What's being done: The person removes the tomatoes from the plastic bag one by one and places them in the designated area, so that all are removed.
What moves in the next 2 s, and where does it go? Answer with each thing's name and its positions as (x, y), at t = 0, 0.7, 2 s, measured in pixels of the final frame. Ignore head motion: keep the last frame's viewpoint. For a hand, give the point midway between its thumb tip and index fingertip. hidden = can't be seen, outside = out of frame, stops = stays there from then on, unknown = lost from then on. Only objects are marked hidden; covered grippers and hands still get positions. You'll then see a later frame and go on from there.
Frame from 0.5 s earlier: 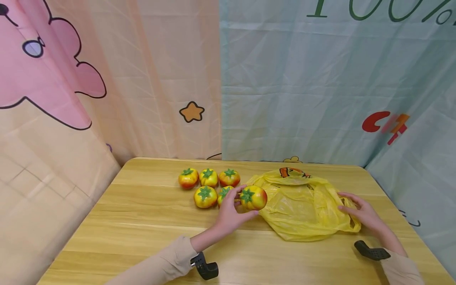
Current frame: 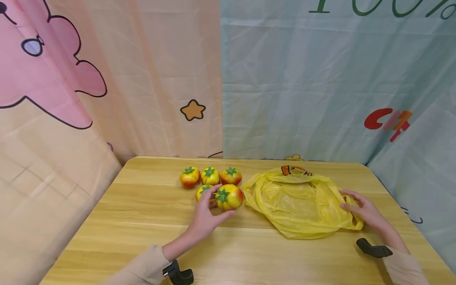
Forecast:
yellow-red tomato: (229, 197) (197, 198) (182, 196)
left hand: (226, 198) (193, 200) (178, 197)

